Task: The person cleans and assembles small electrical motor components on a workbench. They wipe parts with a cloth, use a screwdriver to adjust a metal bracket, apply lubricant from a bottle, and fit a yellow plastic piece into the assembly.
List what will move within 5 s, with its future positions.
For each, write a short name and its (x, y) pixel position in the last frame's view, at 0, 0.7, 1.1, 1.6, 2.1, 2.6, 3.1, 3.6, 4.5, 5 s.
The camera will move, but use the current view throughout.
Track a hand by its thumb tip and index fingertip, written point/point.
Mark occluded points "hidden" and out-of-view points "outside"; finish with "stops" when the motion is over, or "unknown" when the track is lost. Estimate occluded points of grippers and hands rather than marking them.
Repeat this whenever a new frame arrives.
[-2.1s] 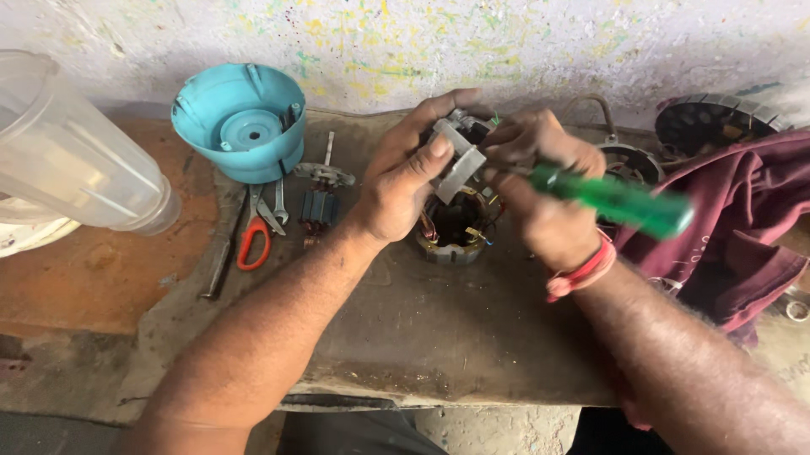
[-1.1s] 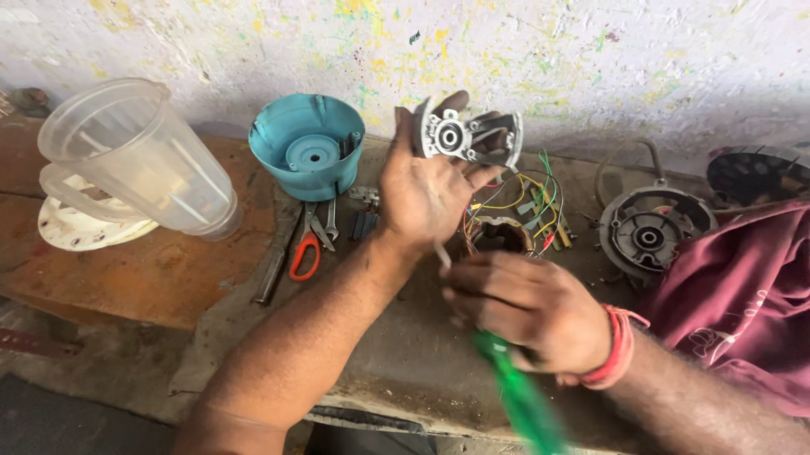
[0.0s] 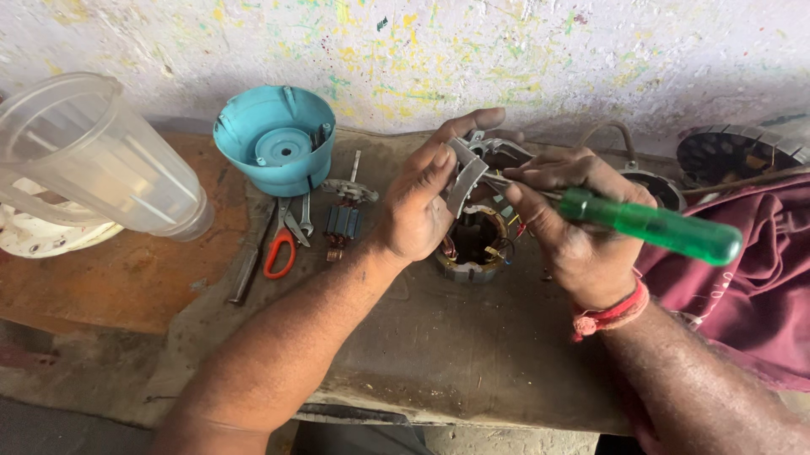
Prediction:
silver metal motor bracket: (481, 164) (486, 167) (450, 130) (448, 128) (469, 153) (476, 158) (487, 154) (482, 153) (462, 148) (456, 149)
green-handled screwdriver: (600, 211) (597, 226) (556, 316) (463, 365) (586, 238) (588, 249) (539, 248) (534, 253) (694, 139) (590, 143)
left hand: (443, 148)/(495, 122) (459, 158)/(496, 120) (379, 106)/(446, 93) (385, 108)/(447, 91) (423, 125)/(479, 123) (423, 119)/(488, 124) (435, 123)/(495, 127) (432, 125)/(493, 122) (396, 105)/(466, 114) (388, 97)/(465, 123)
right hand: (507, 195)/(529, 184) (507, 194)/(528, 194) (502, 285)/(495, 251) (457, 356)/(439, 315) (533, 202)/(547, 199) (537, 191)/(543, 204) (512, 211)/(512, 199) (502, 220)/(502, 199) (655, 128)/(653, 140) (583, 162)/(582, 142)

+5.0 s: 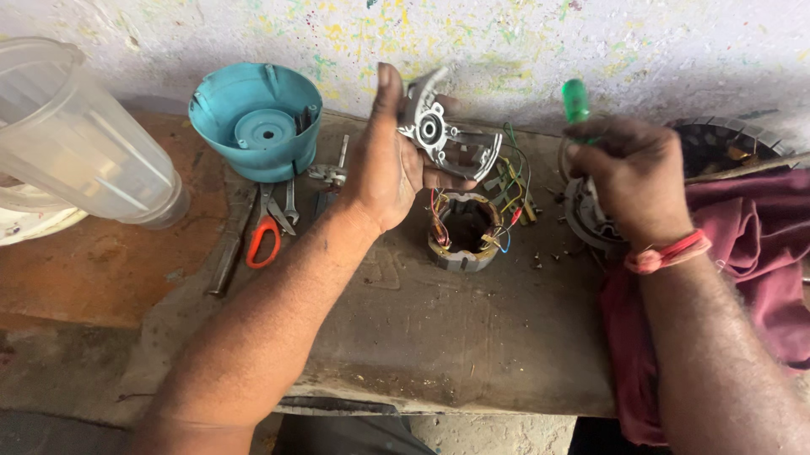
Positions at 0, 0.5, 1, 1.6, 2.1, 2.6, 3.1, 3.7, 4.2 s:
silver metal motor bracket: (445, 131) (465, 150) (459, 188) (448, 190) (465, 209) (410, 108) (425, 113) (439, 115) (446, 123)
green-handled screwdriver: (580, 126) (511, 174) (537, 181) stops
left hand: (377, 72)/(454, 104) (455, 147)/(474, 120) (470, 254)/(499, 143) (454, 251)/(491, 128) (465, 273)/(514, 152) (353, 73)/(419, 74) (381, 91)/(435, 85) (416, 94)/(454, 84) (423, 106)/(452, 113)
right hand: (569, 148)/(568, 127) (539, 204)/(543, 195) (538, 205)/(542, 195) (520, 258)/(493, 235) (524, 270)/(516, 261) (560, 154)/(556, 167) (563, 142)/(577, 165) (558, 149)/(569, 161) (556, 139)/(565, 146)

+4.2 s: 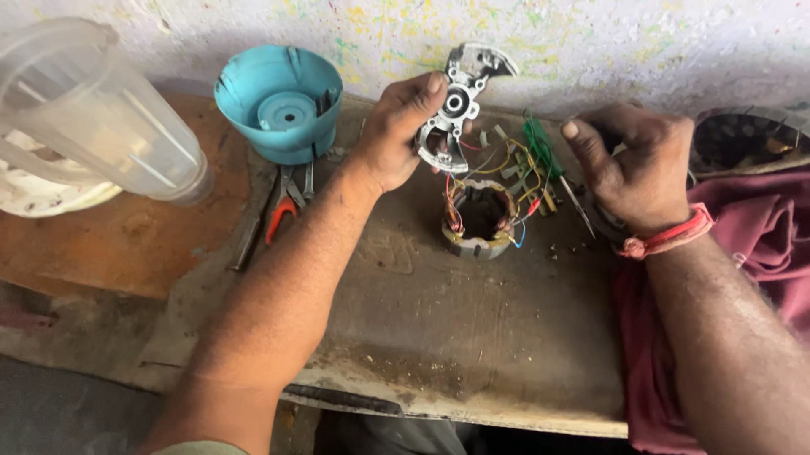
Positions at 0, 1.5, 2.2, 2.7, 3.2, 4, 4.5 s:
silver metal motor bracket: (458, 104) (421, 82) (420, 219) (417, 204) (404, 213) (394, 207) (394, 204)
motor stator with colored wires: (480, 219) (480, 219) (480, 219) (480, 219) (474, 209) (490, 157) (472, 132)
left hand: (435, 85)/(465, 95) (420, 89)/(432, 87) (414, 198)/(411, 188) (408, 190)/(396, 159) (372, 189)/(377, 158) (375, 186)/(381, 164) (377, 188)/(383, 166)
right hand: (569, 122)/(579, 130) (592, 130)/(577, 135) (589, 130)/(584, 139) (524, 243)/(531, 109) (475, 265)/(500, 119) (471, 201)/(518, 89) (462, 175)/(486, 78)

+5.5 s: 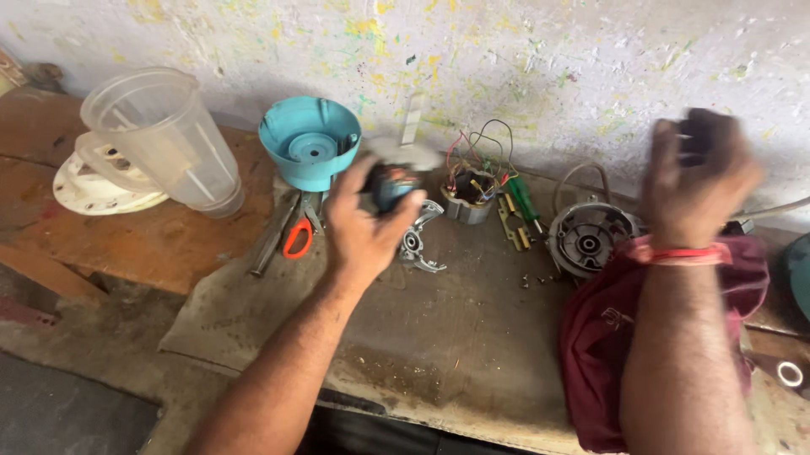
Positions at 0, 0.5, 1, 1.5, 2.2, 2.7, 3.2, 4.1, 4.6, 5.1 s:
motor rotor with shaft and fan: (396, 181) (519, 167) (514, 171) (532, 216) (536, 247) (541, 247) (537, 254) (531, 239) (506, 187) (509, 191)
maroon cloth: (614, 329) (614, 329) (614, 329) (626, 334) (590, 333) (605, 340) (600, 349) (607, 319) (626, 293) (626, 293)
left hand: (423, 199)/(389, 158) (522, 175)/(523, 162) (522, 199)/(518, 168) (533, 244)/(541, 194) (522, 271)/(548, 217) (514, 253)/(553, 228) (517, 270)/(549, 232) (527, 257)/(534, 216) (525, 212)/(516, 190) (517, 192)/(518, 194)
right hand: (671, 137)/(683, 127) (611, 237)/(646, 223) (614, 235)/(661, 219) (681, 248)/(689, 253) (588, 269)/(572, 249) (584, 271)/(585, 272) (586, 276)/(591, 271) (698, 217)/(693, 236) (592, 138)/(570, 96) (558, 171)/(537, 163)

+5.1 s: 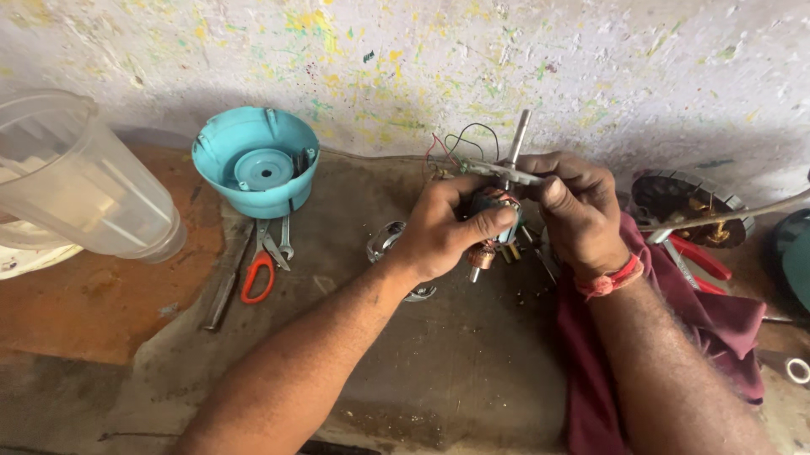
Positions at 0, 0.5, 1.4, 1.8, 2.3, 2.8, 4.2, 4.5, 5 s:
silver metal motor bracket: (390, 249) (390, 249) (390, 249) (390, 249) (390, 249) (390, 249) (390, 249) (390, 249) (400, 263)
motor rotor with shaft and fan: (499, 209) (508, 195) (482, 153) (366, 141) (369, 169) (374, 186) (363, 208) stops
oil bottle with red nozzle: hidden hidden outside outside hidden hidden (657, 100) (656, 119) (644, 145)
left hand: (512, 214)/(509, 212) (493, 196)/(507, 188) (475, 175)/(472, 138) (384, 148)/(374, 130) (392, 195)/(358, 174) (372, 211)/(356, 194) (412, 157)/(422, 128) (428, 190)/(413, 178) (401, 233)/(402, 219)
right hand: (552, 184)/(525, 173) (560, 167)/(531, 162) (498, 201)/(521, 201) (770, 261)/outside (788, 309)/outside (749, 279)/(792, 289) (692, 113)/(658, 101) (686, 123)/(668, 102) (660, 139)/(636, 115)

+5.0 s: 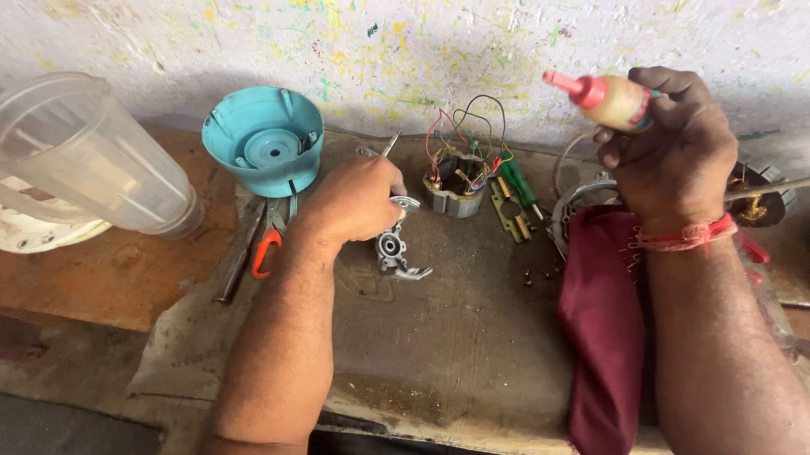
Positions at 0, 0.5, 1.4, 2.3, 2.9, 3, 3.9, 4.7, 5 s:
silver metal motor bracket: (394, 240) (431, 217) (425, 220) stops
oil bottle with red nozzle: (610, 100) (516, 142) (279, 196) (238, 200) (282, 198) (305, 200) (333, 198) stops
left hand: (396, 211)/(398, 197) (477, 175)/(472, 179) (485, 170)/(506, 149) (443, 154)/(506, 159) (442, 155)/(506, 161) (441, 155)/(505, 161) (444, 161)/(503, 159) (442, 161)/(500, 154) (445, 161)/(500, 153)
right hand: (672, 104)/(646, 79) (699, 152)/(681, 112) (553, 219)/(576, 159) (491, 218)/(528, 163) (490, 216)/(524, 166) (484, 219)/(518, 173) (487, 223)/(520, 183) (483, 225)/(516, 185) (489, 213)/(524, 179)

